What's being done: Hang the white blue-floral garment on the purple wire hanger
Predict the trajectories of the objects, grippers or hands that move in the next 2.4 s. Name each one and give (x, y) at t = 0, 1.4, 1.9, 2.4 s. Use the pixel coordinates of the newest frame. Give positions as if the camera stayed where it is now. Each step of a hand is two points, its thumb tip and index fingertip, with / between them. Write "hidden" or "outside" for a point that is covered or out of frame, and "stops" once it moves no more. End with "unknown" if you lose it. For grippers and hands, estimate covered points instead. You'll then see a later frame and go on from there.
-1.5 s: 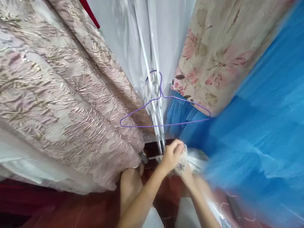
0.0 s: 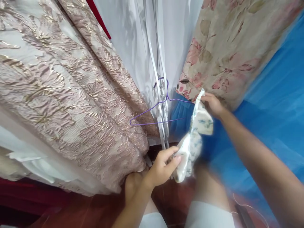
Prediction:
white blue-floral garment: (194, 141) (173, 136) (172, 134) (172, 137)
left hand: (182, 156)/(182, 159) (132, 118)/(135, 118) (131, 127)/(133, 127) (128, 129)/(126, 128)

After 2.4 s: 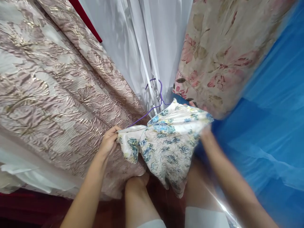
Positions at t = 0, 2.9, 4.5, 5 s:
white blue-floral garment: (169, 141) (129, 185) hidden (148, 153)
purple wire hanger: (161, 106) hidden hidden (144, 113)
right hand: (206, 103)/(190, 104) (196, 223)/(179, 200) (179, 192)/(172, 194) (160, 154)/(162, 153)

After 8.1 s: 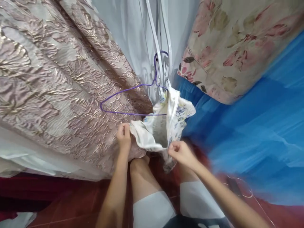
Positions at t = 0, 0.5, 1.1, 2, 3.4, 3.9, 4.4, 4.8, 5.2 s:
white blue-floral garment: (164, 127) (186, 165) (177, 132) (165, 129) (166, 146) (164, 144) (163, 133) stops
purple wire hanger: (153, 92) (153, 92) (153, 92) (158, 91) hidden hidden (171, 89) stops
left hand: (126, 124)/(129, 126) (191, 147)/(187, 139) (149, 139)/(148, 144) (129, 101)/(130, 100) unknown
right hand: (170, 153)/(171, 156) (183, 151)/(184, 153) (189, 91)/(188, 91) (187, 102)/(189, 102) (153, 203)/(145, 155) (173, 179)/(167, 158) (176, 147)/(175, 145) (173, 143)/(175, 149) (170, 145)/(172, 148)

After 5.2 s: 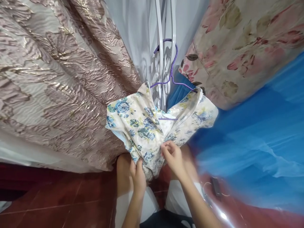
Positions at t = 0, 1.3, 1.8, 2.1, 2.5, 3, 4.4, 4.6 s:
white blue-floral garment: (154, 132) (157, 120) (159, 122) (161, 124) (159, 127) (161, 138) (190, 126) (192, 141)
right hand: (161, 145)/(162, 148) (163, 129)/(165, 132) (167, 150)/(167, 154) (172, 145)/(171, 151) (170, 96)/(170, 105) (173, 102)/(175, 111) (187, 137)/(194, 120) (191, 148)/(183, 146)

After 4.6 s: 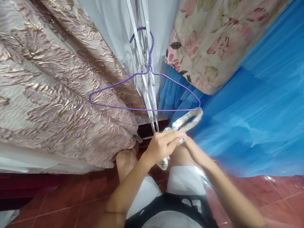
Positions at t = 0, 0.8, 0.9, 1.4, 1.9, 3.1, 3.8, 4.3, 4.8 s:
white blue-floral garment: (180, 127) (187, 142) (186, 136) (159, 119) (153, 115) hidden hidden (138, 126) (135, 125)
purple wire hanger: (148, 82) (148, 82) (148, 82) (148, 82) (148, 82) hidden hidden (137, 76) (137, 76)
left hand: (179, 139)/(186, 139) (150, 142)/(145, 149) (148, 140)/(144, 149) (119, 128)/(120, 130) (106, 67)/(106, 62) unknown
right hand: (179, 133)/(173, 132) (228, 110)/(227, 107) (225, 92)/(226, 91) (173, 79)/(179, 79) (175, 79)/(178, 78) (166, 193)/(150, 175) (170, 184)/(163, 176) (158, 140)/(157, 137) (152, 136)/(153, 140)

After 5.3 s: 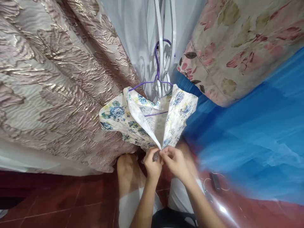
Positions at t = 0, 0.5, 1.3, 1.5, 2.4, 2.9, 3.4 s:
white blue-floral garment: (150, 124) (145, 126) (154, 129) (152, 117) (166, 170) (189, 138) (151, 139)
left hand: (160, 152)/(162, 152) (157, 161)/(157, 166) (154, 98)/(153, 103) (100, 71)/(105, 77) (180, 153)/(177, 149) (164, 148)/(157, 157) (124, 125)/(125, 125)
right hand: (159, 152)/(162, 159) (154, 99)/(156, 109) (154, 108)/(161, 115) (149, 123)/(154, 127) (174, 158)/(172, 163) (211, 85)/(210, 91) (176, 97)/(183, 108)

